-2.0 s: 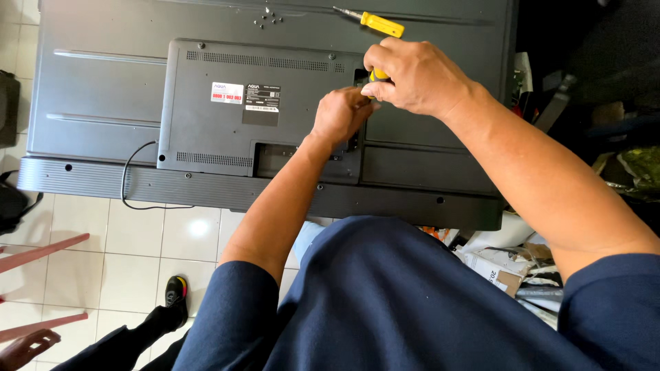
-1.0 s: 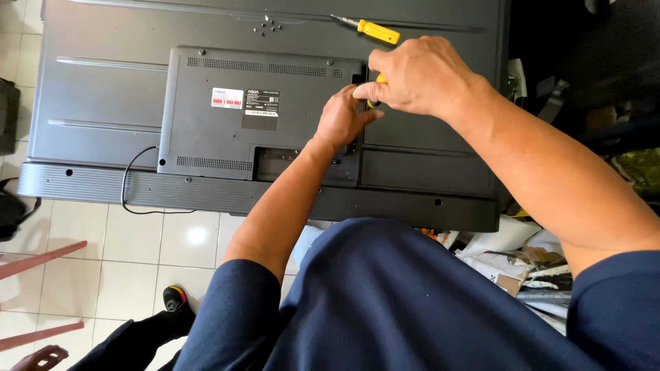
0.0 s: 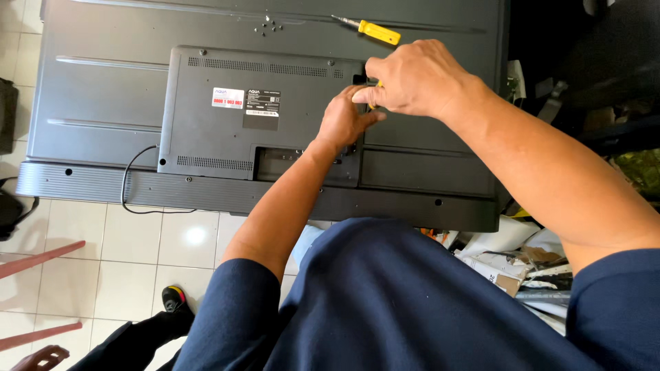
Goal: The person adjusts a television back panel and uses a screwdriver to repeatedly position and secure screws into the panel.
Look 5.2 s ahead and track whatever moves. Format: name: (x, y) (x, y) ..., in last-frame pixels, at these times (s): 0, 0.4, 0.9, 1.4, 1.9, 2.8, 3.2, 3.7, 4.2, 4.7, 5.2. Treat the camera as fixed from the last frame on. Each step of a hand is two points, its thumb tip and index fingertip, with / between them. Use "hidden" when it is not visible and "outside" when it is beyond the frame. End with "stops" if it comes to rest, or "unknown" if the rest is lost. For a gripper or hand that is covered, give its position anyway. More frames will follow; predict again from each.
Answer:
yellow and gray screwdriver: (376, 93) (379, 89) (377, 94) (374, 93) (379, 95) (372, 87) (405, 149) (395, 165) (361, 174) stops
small screw: hidden hidden hidden hidden hidden (323, 126) (332, 166) (339, 177) hidden hidden hidden
left hand: (377, 116)/(368, 99) (378, 109)/(364, 114) (381, 108)/(369, 110) (326, 80)/(325, 75) (272, 39)/(277, 39) (324, 132)/(317, 133) (335, 172)/(325, 165) (340, 184)/(335, 178) (352, 179)/(350, 178) (351, 178)/(352, 173) (360, 176)/(356, 171)
right hand: (360, 101)/(384, 81) (374, 101)/(374, 76) (367, 94)/(385, 75) (381, 98)/(377, 86) (389, 100)/(388, 99) (398, 61)/(417, 27) (434, 116)/(459, 109) (397, 152)/(440, 125) (368, 178)/(356, 167) (367, 177)/(356, 167) (360, 182)/(364, 165)

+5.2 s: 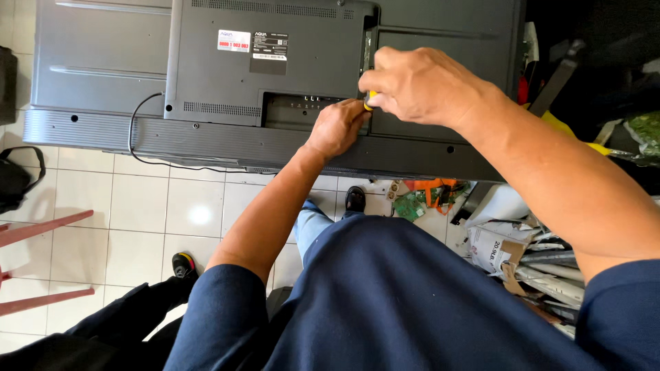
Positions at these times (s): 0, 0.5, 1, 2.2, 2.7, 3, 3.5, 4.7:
left hand: (370, 115)/(366, 110) (374, 114)/(357, 114) (376, 124)/(371, 107) (366, 116)/(362, 117) outside outside outside outside
right hand: (373, 106)/(377, 89) (375, 110)/(365, 82) (366, 106)/(386, 96) (371, 100)/(380, 86) (379, 118)/(378, 99) (379, 106)/(382, 101) (372, 113)/(378, 103) (386, 120)/(390, 108)

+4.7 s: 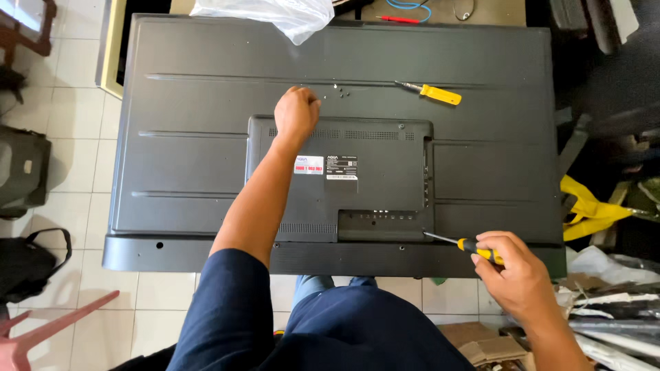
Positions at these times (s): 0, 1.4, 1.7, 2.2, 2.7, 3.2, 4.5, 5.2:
yellow and gray screwdriver: (467, 245) (470, 184) (429, 175) (304, 156) (265, 165) (256, 140) (307, 293) (214, 232)
small screw: hidden (318, 156) (299, 185) (243, 180) (241, 186) (253, 154) (289, 274) (176, 221)
left hand: (314, 104)/(315, 108) (317, 157)/(315, 148) (300, 187)/(295, 188) (246, 185)/(243, 181) (244, 187)/(241, 179) (254, 154)/(252, 149) (287, 276)/(286, 268) (204, 241)/(203, 217)
right hand: (478, 259)/(480, 248) (524, 193)/(510, 175) (489, 170)/(496, 156) (329, 138)/(358, 122) (285, 180)/(286, 152) (261, 166)/(257, 144) (322, 312)/(321, 296) (224, 247)/(228, 225)

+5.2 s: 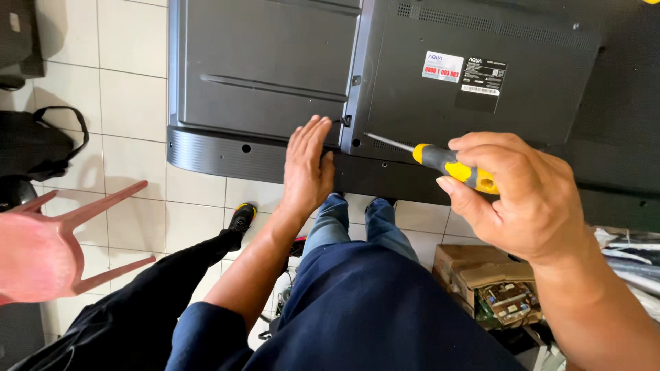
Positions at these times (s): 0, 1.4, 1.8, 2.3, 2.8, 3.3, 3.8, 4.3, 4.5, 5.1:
yellow and gray screwdriver: (430, 157) (371, 169) (375, 166) (374, 172) (359, 174) (372, 151) (369, 152) (373, 153) (361, 160) (367, 162)
left hand: (325, 154)/(328, 124) (344, 115)/(339, 117) (347, 115)/(337, 118) (359, 126)/(342, 117) (365, 159)/(366, 131) (367, 143)/(355, 145) (363, 192)/(375, 166) (367, 162)/(355, 150) (369, 145)/(351, 138) (369, 149)/(359, 141)
right hand: (441, 179)/(468, 152) (370, 182)/(379, 163) (375, 188)/(380, 149) (364, 181)/(375, 161) (358, 166)/(382, 163) (381, 165)/(378, 141) (366, 161)/(380, 136) (361, 164)/(383, 138) (365, 164)/(376, 146) (364, 164)/(390, 151)

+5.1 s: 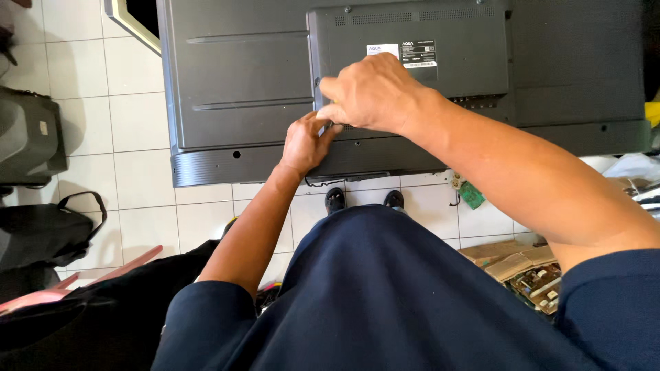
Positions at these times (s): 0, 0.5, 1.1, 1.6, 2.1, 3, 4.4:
yellow and gray screwdriver: (330, 113) (332, 105) (327, 111) (356, 88) (627, 66) outside (423, 26)
left hand: (339, 125)/(330, 121) (336, 123)/(329, 122) (335, 125)/(324, 129) (330, 122)/(335, 124) outside outside (342, 106)/(335, 96)
right hand: (328, 115)/(345, 99) (331, 107)/(339, 96) (327, 116)/(323, 101) (345, 97)/(353, 77) outside outside outside

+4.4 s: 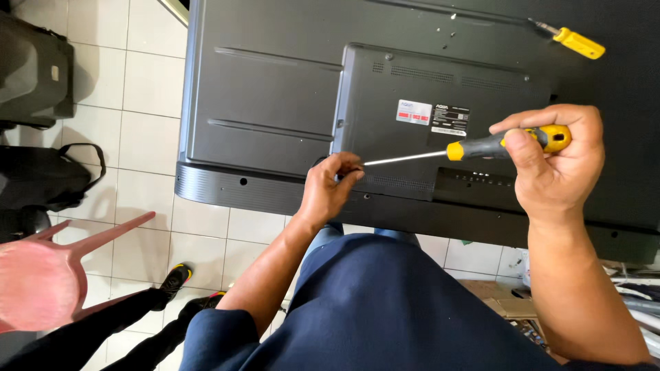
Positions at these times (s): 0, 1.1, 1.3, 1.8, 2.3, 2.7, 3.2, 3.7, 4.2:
yellow and gray screwdriver: (464, 150) (341, 124) (341, 121) (351, 107) (342, 113) (344, 118) (337, 113) (334, 110) (332, 122)
small screw: (361, 165) (329, 123) (331, 123) hidden hidden hidden hidden hidden hidden
left hand: (361, 174)/(356, 163) (329, 146)/(333, 111) (333, 147)/(333, 112) (343, 129)/(342, 104) (346, 122)/(339, 121) (353, 125)/(345, 114) (346, 119)/(333, 123) (348, 122)/(340, 117) (338, 121)/(331, 124)
right hand: (510, 129)/(536, 123) (343, 129)/(340, 119) (340, 127)/(339, 113) (341, 121)/(360, 100) (341, 118)/(355, 103) (332, 116)/(364, 106) (344, 121)/(346, 100) (341, 120)/(335, 103) (327, 118)/(335, 99)

